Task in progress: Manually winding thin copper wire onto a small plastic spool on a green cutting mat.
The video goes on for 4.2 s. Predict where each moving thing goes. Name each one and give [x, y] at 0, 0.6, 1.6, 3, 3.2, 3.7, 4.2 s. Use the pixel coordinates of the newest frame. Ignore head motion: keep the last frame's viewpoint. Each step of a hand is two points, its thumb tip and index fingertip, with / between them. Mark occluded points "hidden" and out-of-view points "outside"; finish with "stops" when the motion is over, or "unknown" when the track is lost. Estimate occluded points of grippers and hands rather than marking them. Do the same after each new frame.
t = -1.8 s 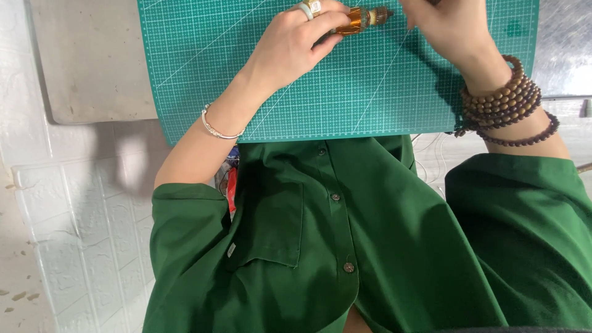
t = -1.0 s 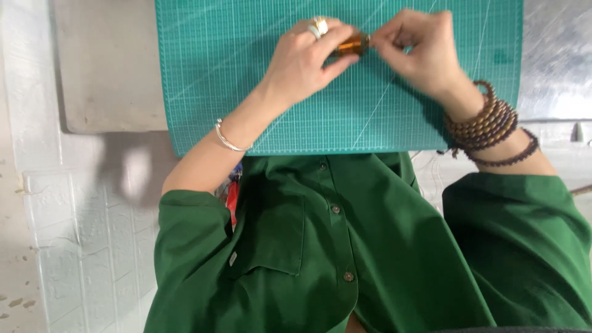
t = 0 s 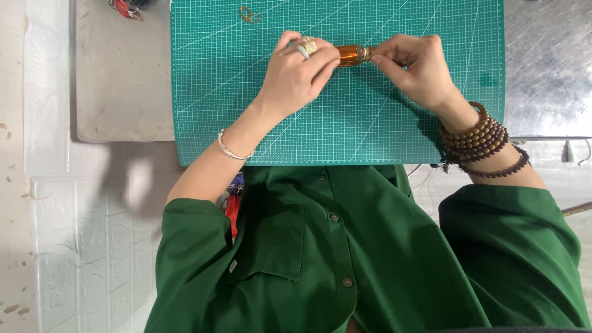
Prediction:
thin copper wire strand: [368, 56] [357, 63] [382, 50] [404, 14] [395, 17] stops
left hand: [336, 56]/[337, 58] [349, 64]/[345, 64] [340, 65]/[333, 59] [343, 71]/[342, 57] [346, 69]/[344, 60] [340, 76]/[344, 57] [335, 78]/[340, 58]
right hand: [374, 56]/[372, 57] [358, 70]/[358, 69] [383, 40]/[384, 46] [411, 16]/[407, 26] [405, 23]/[402, 33] stops

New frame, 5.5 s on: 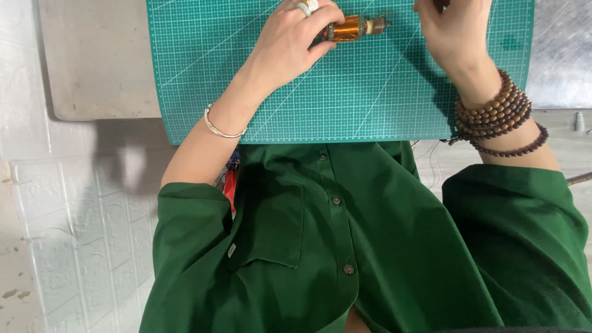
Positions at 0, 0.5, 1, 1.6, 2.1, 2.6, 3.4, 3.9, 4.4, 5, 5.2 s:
left hand: [333, 44]/[337, 20] [336, 48]/[340, 25] [332, 37]/[349, 31] [333, 42]/[345, 26] [334, 42]/[345, 26] [332, 41]/[345, 26] [331, 46]/[345, 29] [333, 47]/[345, 30] [333, 45]/[346, 27] [330, 36]/[337, 17] [325, 32]/[330, 22]

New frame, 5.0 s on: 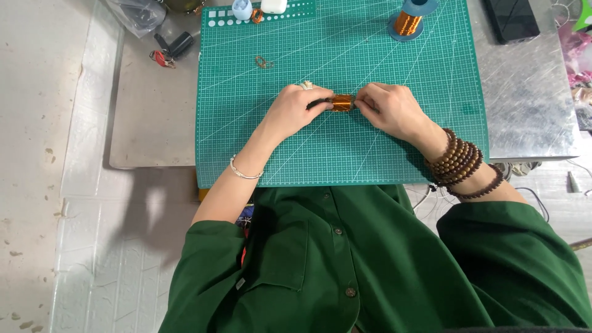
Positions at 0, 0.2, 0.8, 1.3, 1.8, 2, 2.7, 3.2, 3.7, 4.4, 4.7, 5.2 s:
left hand: [331, 107]/[335, 94] [326, 104]/[330, 98] [322, 101]/[322, 99] [314, 94]/[312, 95] [314, 90]/[311, 93] [314, 87]/[310, 92] [308, 81]/[306, 85] [321, 103]/[300, 115] stops
right hand: [358, 103]/[361, 101] [361, 101]/[362, 100] [360, 102]/[359, 98] [360, 110]/[356, 103] [360, 112]/[351, 109] [356, 118]/[350, 112] [356, 105]/[353, 94] [357, 104]/[355, 94] [360, 101]/[361, 94] [357, 96]/[352, 99] [357, 96]/[350, 99] [355, 97]/[346, 93]

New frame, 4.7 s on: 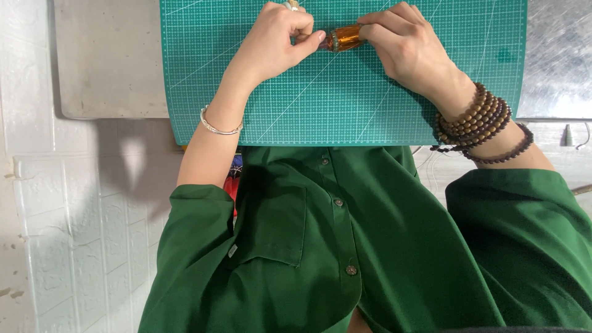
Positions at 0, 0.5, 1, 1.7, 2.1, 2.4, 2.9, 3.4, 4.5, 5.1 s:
thin copper wire strand: hidden hidden [329, 57] [331, 35] [332, 23] [319, 9] outside hidden hidden [303, 69]
left hand: [324, 34]/[292, 49] [324, 37]/[292, 50] [331, 44]/[322, 53] [326, 25]/[313, 33] [324, 20]/[324, 23] outside outside [330, 28]/[333, 26] [283, 2]/outside [328, 38]/[335, 29]
right hand: [371, 30]/[362, 33] [369, 31]/[357, 25] [370, 36]/[354, 21] [374, 31]/[358, 15] [382, 33]/[347, 28] [376, 37]/[350, 27] [378, 35]/[350, 27] [379, 35]/[351, 27] [376, 37]/[357, 14] [369, 45]/[366, 19]

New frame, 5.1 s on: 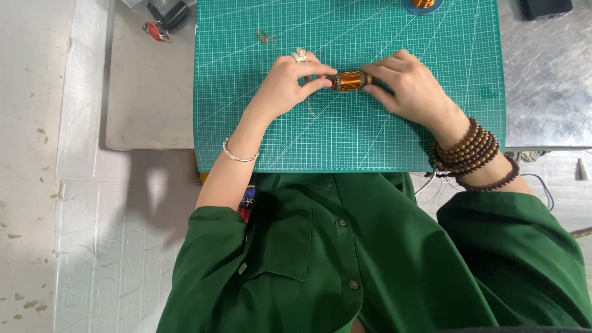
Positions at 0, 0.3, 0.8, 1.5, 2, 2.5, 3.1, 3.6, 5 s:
small spool wound with copper wire: [349, 81] [350, 82] [348, 87] [349, 87] [349, 89] [349, 90] [347, 94] [348, 94] [353, 78]
left hand: [330, 83]/[336, 75] [332, 83]/[337, 74] [335, 89]/[335, 88] [341, 86]/[337, 87] [361, 79]/[354, 84] [387, 76]/[381, 79] [404, 71]/[393, 80] [399, 71]/[383, 79] [338, 89]/[351, 87]
right hand: [366, 88]/[362, 68] [367, 87]/[367, 74] [365, 89]/[370, 79] [366, 90]/[371, 80] [366, 87]/[370, 79] [365, 91]/[366, 79] [360, 95]/[362, 61] [362, 87]/[362, 80] [367, 82]/[366, 88]

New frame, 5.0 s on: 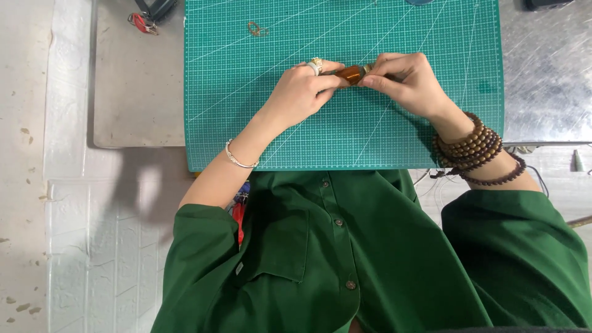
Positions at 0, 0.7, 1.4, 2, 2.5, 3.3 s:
thin copper wire strand: hidden [378, 74] [388, 68] [394, 56] [381, 60] hidden
left hand: [334, 86]/[348, 84] [334, 89]/[335, 87] stops
right hand: [364, 80]/[362, 86] [383, 69]/[380, 74] [395, 53]/[396, 69] [401, 44]/[401, 57] [398, 47]/[393, 57] [368, 81]/[370, 78]

